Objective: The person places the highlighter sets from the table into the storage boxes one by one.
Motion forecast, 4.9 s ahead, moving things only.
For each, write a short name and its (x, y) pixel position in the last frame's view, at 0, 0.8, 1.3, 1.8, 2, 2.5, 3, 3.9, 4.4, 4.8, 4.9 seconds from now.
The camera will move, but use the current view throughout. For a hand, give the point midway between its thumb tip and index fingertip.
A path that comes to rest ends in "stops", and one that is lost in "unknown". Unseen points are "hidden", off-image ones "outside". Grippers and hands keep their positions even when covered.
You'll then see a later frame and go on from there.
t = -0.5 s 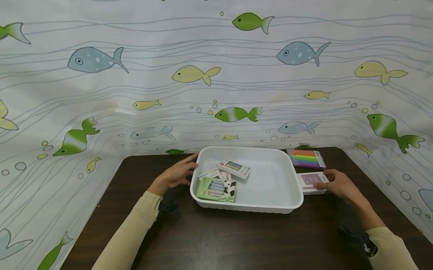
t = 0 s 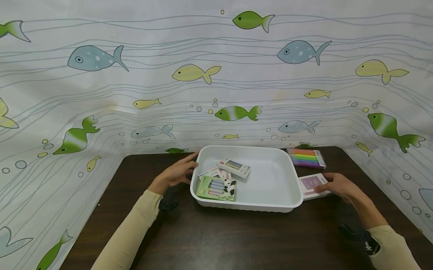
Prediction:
pink and white highlighter box: (315, 186) (316, 189) (318, 184) (319, 165) (304, 165) (275, 179) (268, 190) (264, 192) stops
right hand: (319, 183) (321, 183) (326, 172) (335, 160) (320, 160) (289, 171) (278, 181) (302, 159) (313, 153) (314, 152) unknown

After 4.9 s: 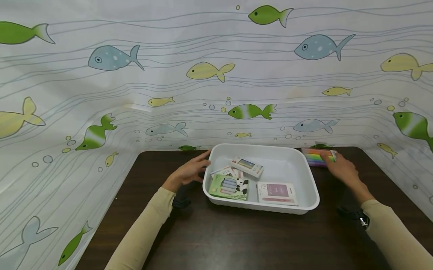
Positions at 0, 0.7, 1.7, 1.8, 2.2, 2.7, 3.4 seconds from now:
clear pack of rainbow highlighters: (318, 157) (320, 155) (329, 152) (330, 151) (314, 149) (286, 159) (274, 172)

